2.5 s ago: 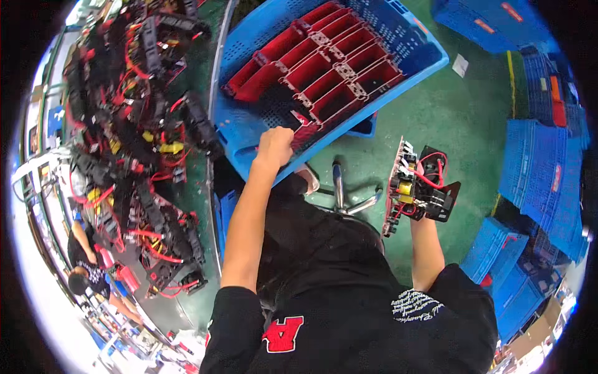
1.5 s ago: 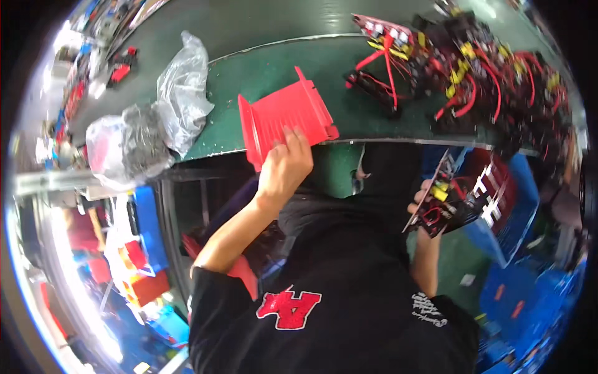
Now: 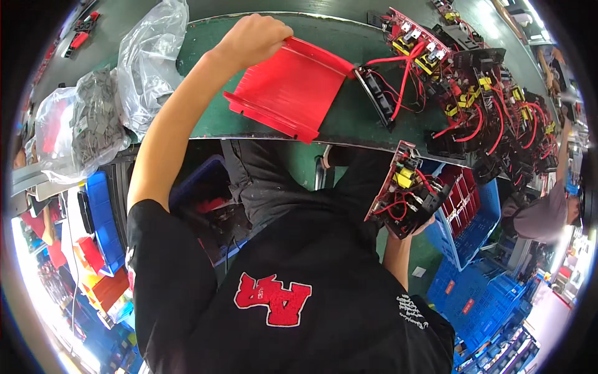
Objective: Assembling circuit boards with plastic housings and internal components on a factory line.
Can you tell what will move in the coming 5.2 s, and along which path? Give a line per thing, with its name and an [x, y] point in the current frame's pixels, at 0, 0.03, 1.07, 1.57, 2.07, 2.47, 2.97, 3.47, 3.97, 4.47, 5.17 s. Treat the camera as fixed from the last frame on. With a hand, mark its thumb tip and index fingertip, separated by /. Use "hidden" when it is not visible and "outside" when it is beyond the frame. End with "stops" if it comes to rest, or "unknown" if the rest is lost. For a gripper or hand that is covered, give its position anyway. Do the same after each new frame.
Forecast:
red ribbed housing shell: [290, 91] [289, 91] [290, 94] [288, 93] [288, 93] [288, 93] [267, 104] [261, 98] [269, 79] [232, 74] [237, 73]
red circuit board with black end panels: [404, 192] [403, 190] [399, 149] [396, 147] [386, 147] [390, 146] [378, 153] [380, 148] [354, 114] [299, 80] [297, 83]
left hand: [282, 40]/[285, 34] [278, 38]/[283, 33] [260, 112]/[253, 117] [259, 112]/[252, 118] unknown
right hand: [429, 220]/[420, 177] [429, 223]/[420, 178] [362, 187]/[370, 153] [361, 188]/[366, 156] [361, 188]/[364, 156] [362, 186]/[367, 154] [321, 214]/[338, 179] [323, 212]/[340, 178] [302, 163]/[298, 150] [310, 93]/[308, 91] [312, 89]/[303, 86]

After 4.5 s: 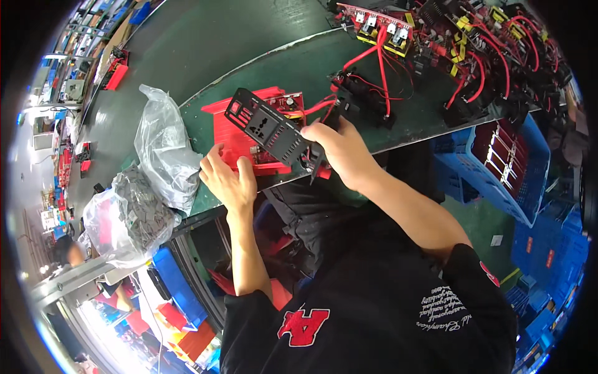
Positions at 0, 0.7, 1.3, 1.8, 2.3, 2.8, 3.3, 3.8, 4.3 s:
red ribbed housing shell: [238, 136] [239, 135] [237, 134] [252, 131] [247, 121] [234, 42] outside stops
red circuit board with black end panels: [280, 129] [286, 127] [283, 121] [244, 125] [251, 113] [237, 33] outside stops
red circuit board with black end panels: hidden hidden hidden [266, 12] [266, 12] outside hidden [290, 150] [291, 168]
left hand: [240, 153]/[223, 145] [286, 161]/[265, 156] [286, 159]/[263, 158] [229, 155]/[215, 158] [247, 144]/[262, 145] [245, 39]/[253, 45] outside [222, 166]/[257, 146] [248, 142]/[253, 149]
right hand: [308, 125]/[307, 123] [309, 119]/[303, 119] [305, 119]/[304, 121] [275, 121]/[274, 122] [223, 35]/[252, 33] outside unknown

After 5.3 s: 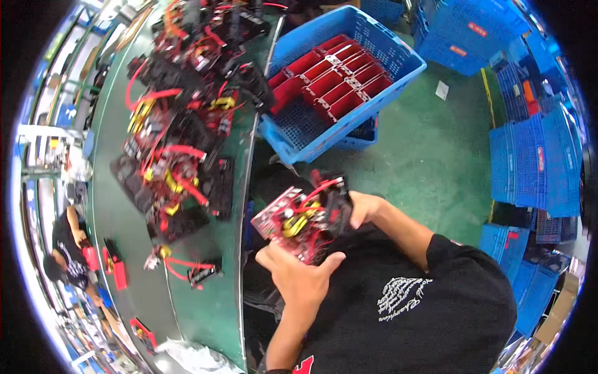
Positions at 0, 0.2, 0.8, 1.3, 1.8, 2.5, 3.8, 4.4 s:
red circuit board with black end panels: [301, 220] [367, 166] [396, 176] [463, 166] [327, 201] [338, 217] [240, 303] [237, 305]
red ribbed housing shell: [283, 92] [283, 92] [281, 86] [329, 209] [228, 341] [221, 317] [218, 319] [217, 320]
left hand: [332, 252]/[286, 240] [325, 152]/[328, 161] [283, 92]/[283, 95] [344, 239]/[344, 231] [257, 343]/[248, 340] [227, 334]/[223, 341] [222, 332]/[206, 319] [222, 333]/[205, 320]
right hand: [356, 227]/[313, 206] [391, 147]/[370, 151] [420, 162]/[406, 158] [440, 146]/[430, 135] [322, 198]/[297, 223] [323, 175]/[319, 193] [270, 316]/[257, 295] [269, 319]/[249, 293]

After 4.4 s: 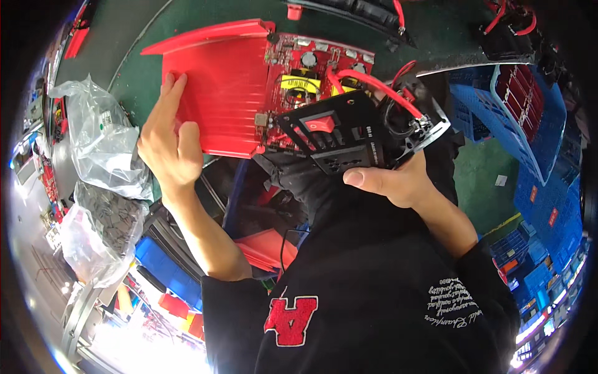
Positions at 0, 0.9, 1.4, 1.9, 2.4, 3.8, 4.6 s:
red circuit board with black end panels: [322, 103] [306, 108] [239, 74] [251, 50] outside hidden hidden
red ribbed housing shell: [215, 89] [209, 97] [213, 72] [212, 67] outside hidden hidden
red circuit board with black end panels: hidden hidden hidden hidden hidden [176, 169] [240, 131]
left hand: [188, 120]/[182, 74] [189, 128]/[182, 79] [184, 118]/[150, 82] [201, 83]/[231, 84] outside [204, 154]/[196, 136] [231, 95]/[195, 65]
right hand: [349, 179]/[353, 106] [340, 173]/[340, 92] [231, 112]/[254, 97] [306, 88]/outside unknown

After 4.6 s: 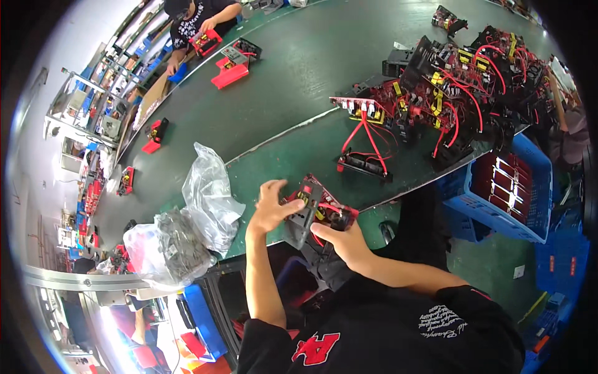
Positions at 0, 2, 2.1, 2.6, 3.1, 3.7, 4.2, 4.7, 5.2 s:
red circuit board with black end panels: [316, 213] [510, 260] [507, 263] [509, 267] [533, 260] [419, 220] [399, 209] [390, 200] [359, 211]
red ribbed housing shell: hidden hidden hidden [491, 179] [502, 208] [305, 193] [306, 187] [295, 184] [280, 186]
red circuit board with twin-fan panel: [362, 137] [362, 137] [362, 137] [362, 137] [362, 137] [362, 137] [362, 137] [362, 137] [350, 153]
left hand: [305, 204]/[284, 181] [500, 188]/[491, 185] [502, 207]/[495, 205] [487, 189]/[488, 189] [485, 207]/[482, 200] [269, 202]/[273, 200] [307, 218]/[299, 207] [312, 215]/[297, 217] [257, 169]/[247, 169]
right hand: [316, 230]/[319, 216] [493, 296]/[497, 269] [491, 298]/[495, 274] [496, 307]/[496, 283] [537, 263]/[530, 254] [454, 233]/[439, 201] [443, 244]/[426, 209] [435, 235]/[423, 198] [407, 259]/[389, 217]

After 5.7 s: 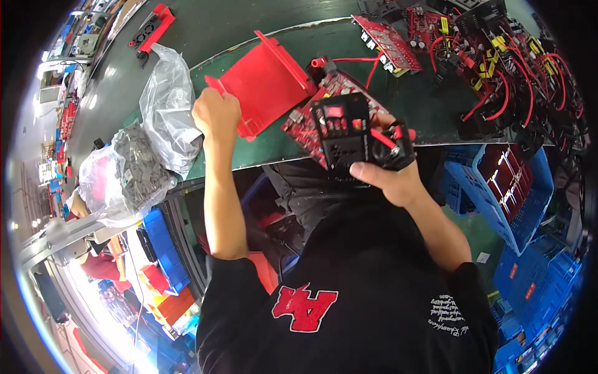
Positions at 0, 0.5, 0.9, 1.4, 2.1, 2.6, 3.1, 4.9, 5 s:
red circuit board with black end panels: [341, 123] [351, 167] [325, 180] [340, 140] [314, 167] [318, 167] [303, 175] [291, 158] [292, 157]
red ribbed housing shell: [262, 86] [270, 120] [257, 122] [252, 120] [244, 120] [246, 122] [240, 125] hidden [234, 126]
left hand: [225, 92]/[217, 95] [245, 128]/[230, 100] [237, 137]/[246, 104] [235, 137]/[239, 108] [229, 138]/[232, 109] [228, 141]/[233, 109] [217, 143]/[227, 109] unknown
right hand: [354, 169]/[369, 119] [370, 220]/[377, 176] [332, 236]/[342, 202] [345, 187]/[365, 142] [318, 220]/[328, 185] [324, 220]/[339, 183] [311, 231]/[318, 193] [315, 216]/[305, 163] [315, 214]/[305, 162]

